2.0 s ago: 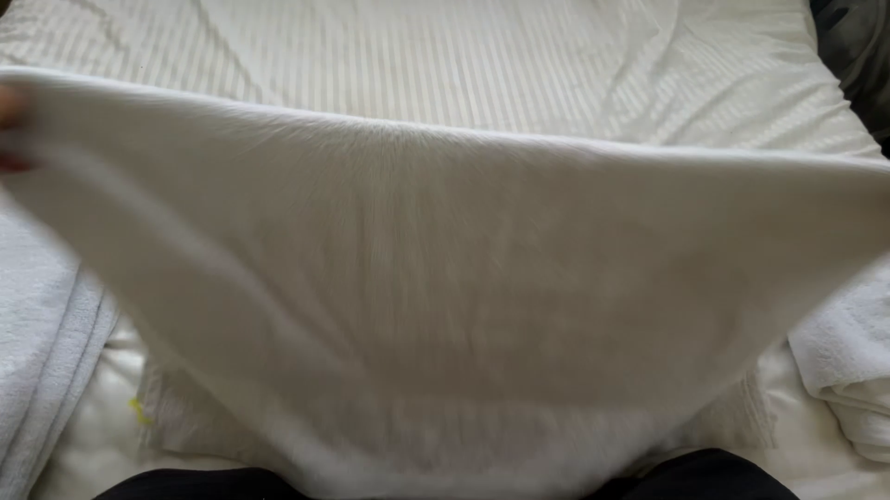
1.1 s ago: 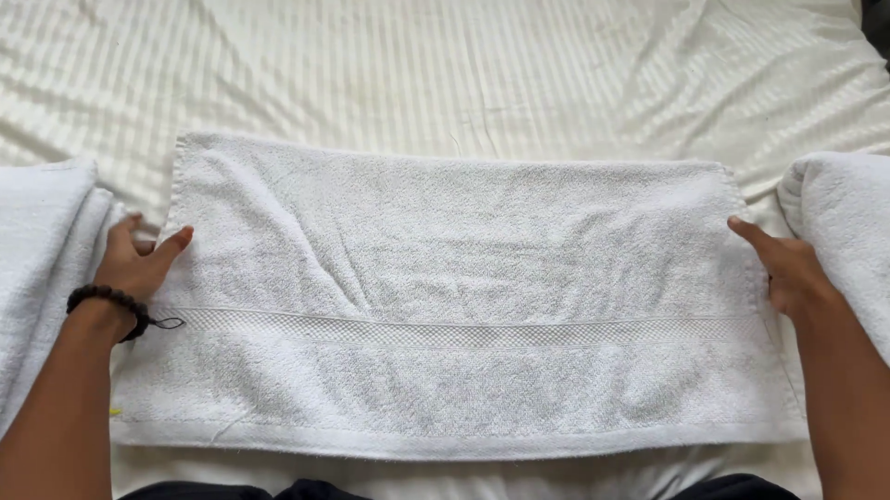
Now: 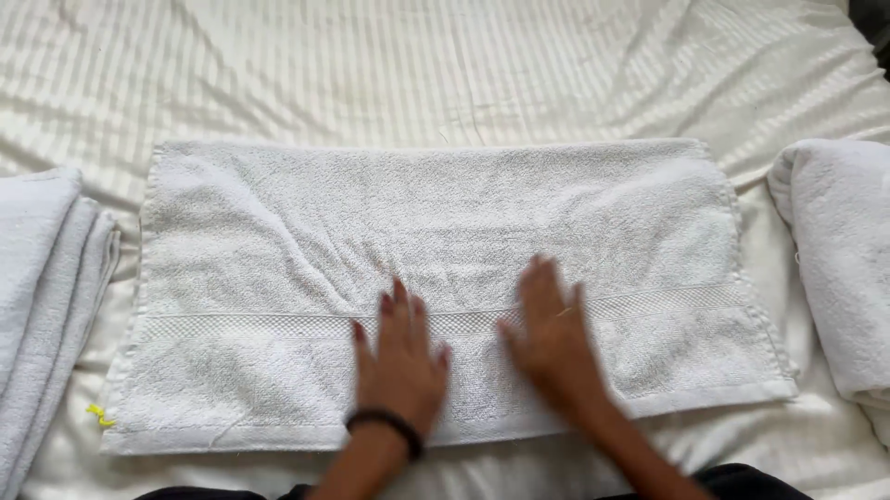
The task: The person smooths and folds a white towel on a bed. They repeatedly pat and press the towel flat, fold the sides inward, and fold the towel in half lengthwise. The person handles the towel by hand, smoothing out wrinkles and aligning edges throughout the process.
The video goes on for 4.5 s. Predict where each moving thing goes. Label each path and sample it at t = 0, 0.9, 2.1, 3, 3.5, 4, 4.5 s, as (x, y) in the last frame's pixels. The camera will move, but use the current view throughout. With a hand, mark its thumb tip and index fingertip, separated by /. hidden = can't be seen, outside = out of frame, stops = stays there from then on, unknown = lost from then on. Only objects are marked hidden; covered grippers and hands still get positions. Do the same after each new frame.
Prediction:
left hand: (432, 341)/(410, 288) (479, 343)/(464, 296) (479, 344)/(451, 290) (473, 327)/(443, 273) (475, 324)/(442, 273) (476, 324)/(441, 274) (454, 308)/(427, 260)
right hand: (502, 320)/(533, 265) (457, 360)/(482, 294) (559, 296)/(598, 250) (478, 317)/(485, 264) (507, 294)/(516, 247) (550, 274)/(573, 227) (495, 306)/(506, 246)

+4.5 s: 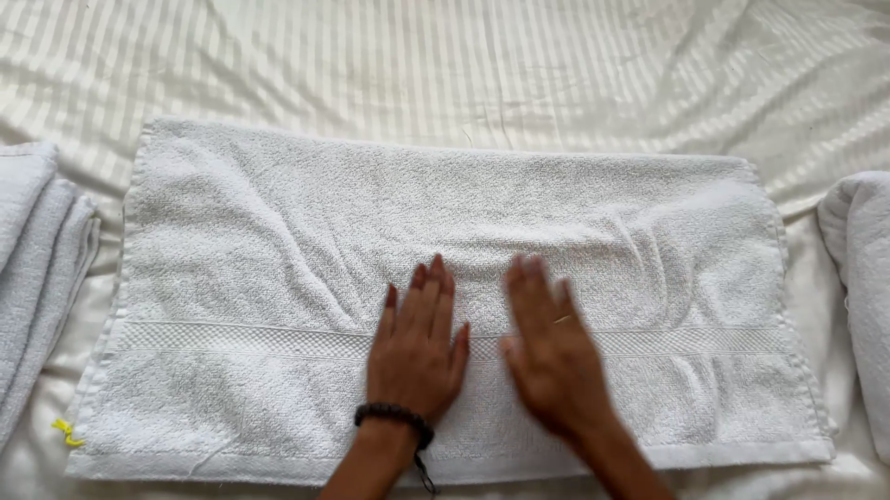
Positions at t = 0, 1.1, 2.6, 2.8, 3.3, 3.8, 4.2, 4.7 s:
left hand: (467, 329)/(442, 273) (448, 315)/(421, 263) (526, 352)/(491, 289) (510, 340)/(471, 279) (458, 315)/(414, 261) (401, 282)/(334, 243) (512, 325)/(491, 264) (452, 284)/(401, 232)
right hand: (514, 333)/(532, 267) (530, 312)/(542, 260) (544, 312)/(553, 272) (539, 316)/(553, 268) stops

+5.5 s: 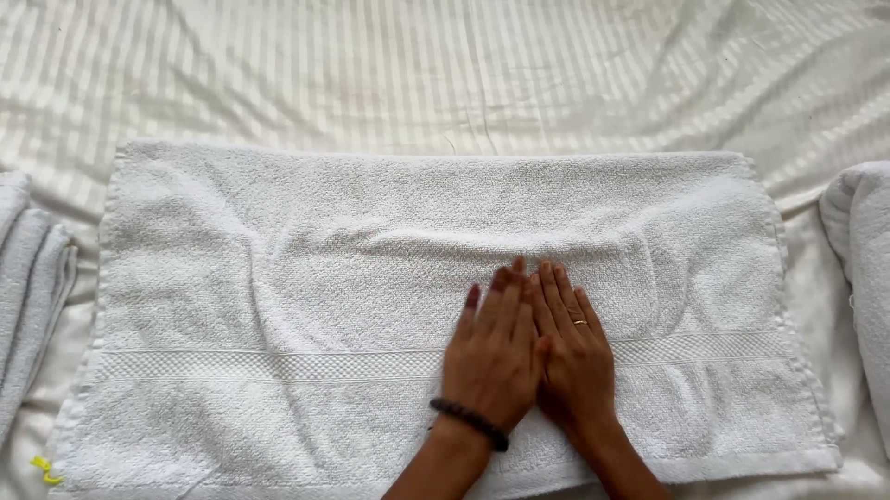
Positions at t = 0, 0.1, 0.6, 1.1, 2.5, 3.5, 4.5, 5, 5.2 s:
left hand: (539, 328)/(516, 272) (549, 328)/(526, 272) (528, 295)/(492, 231) (409, 241)/(359, 189) (411, 394)/(347, 338) (513, 392)/(500, 338) (340, 366)/(303, 320) (557, 352)/(517, 296) (518, 340)/(485, 284)

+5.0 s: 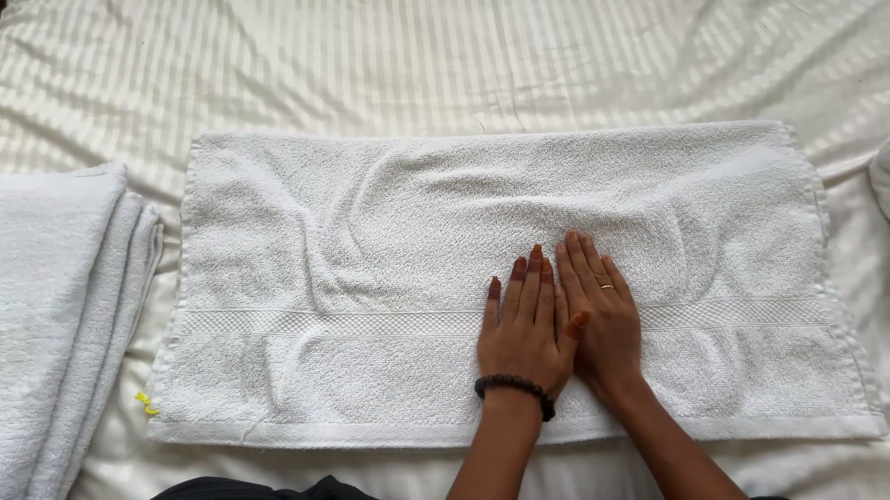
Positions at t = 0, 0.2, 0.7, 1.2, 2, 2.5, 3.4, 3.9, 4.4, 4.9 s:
left hand: (582, 314)/(543, 262) (543, 302)/(512, 252) (410, 285)/(380, 242) (528, 236)/(495, 190) (453, 186)/(431, 148) (337, 179)/(300, 147) (487, 308)/(407, 212) (491, 311)/(405, 211) (483, 300)/(413, 212) (454, 255)/(425, 204)
right hand: (558, 289)/(562, 245) (557, 289)/(563, 245) (556, 290)/(562, 246) (555, 291)/(561, 246) (555, 292)/(561, 249) (555, 291)/(561, 247) (467, 241)/(485, 189) (560, 227)/(589, 175) (619, 194)/(652, 156) (476, 207)/(501, 155)

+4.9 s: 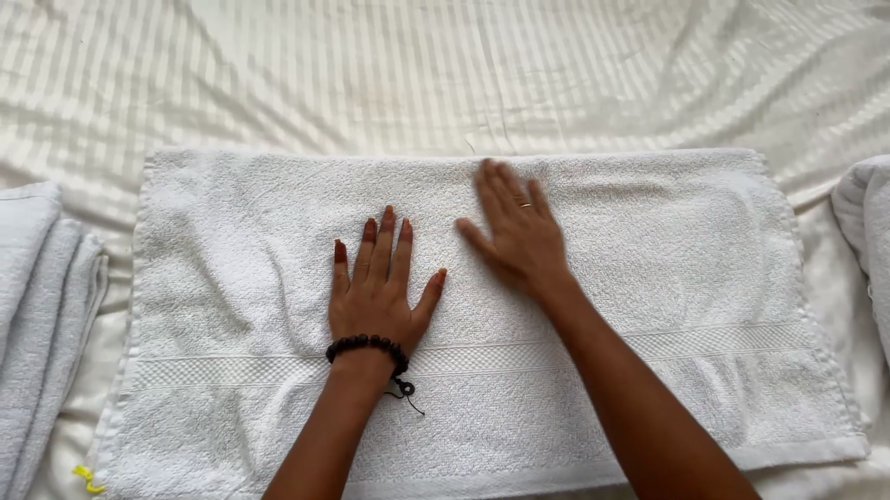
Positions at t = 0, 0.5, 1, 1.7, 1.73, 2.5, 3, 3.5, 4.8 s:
left hand: (441, 274)/(407, 219) (442, 276)/(400, 219) (439, 276)/(397, 219) (440, 276)/(399, 220) (440, 276)/(399, 220) (441, 274)/(399, 221) (441, 273)/(399, 219) (440, 273)/(399, 219) (544, 339)/(503, 262)
right hand: (460, 223)/(482, 169) (588, 193)/(623, 148) (631, 172)/(673, 143) (479, 210)/(500, 160) (490, 207)/(512, 158) (576, 195)/(631, 160) (511, 301)/(545, 241) (632, 296)/(673, 245) (669, 406)/(670, 331)

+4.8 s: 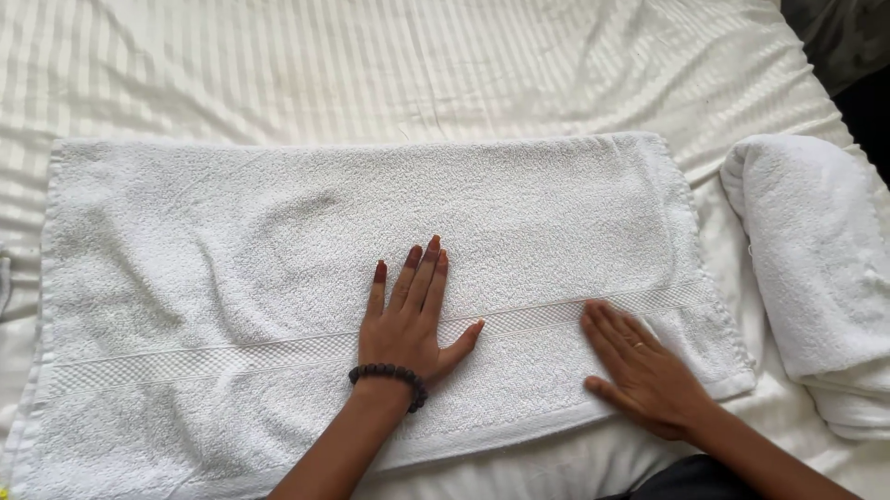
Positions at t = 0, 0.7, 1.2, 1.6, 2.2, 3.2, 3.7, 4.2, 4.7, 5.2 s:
left hand: (479, 326)/(440, 254) (505, 341)/(460, 277) (508, 366)/(469, 298) (508, 367)/(470, 298) (444, 305)/(415, 244) (460, 303)/(424, 249) (459, 303)/(438, 248) stops
right hand: (589, 381)/(588, 314) (561, 349)/(578, 286) (529, 332)/(535, 273) (614, 284)/(631, 235) (437, 301)/(443, 244) (568, 235)/(606, 194) (513, 324)/(515, 264) (606, 264)/(614, 222) (466, 275)/(469, 218) (571, 195)/(596, 154)

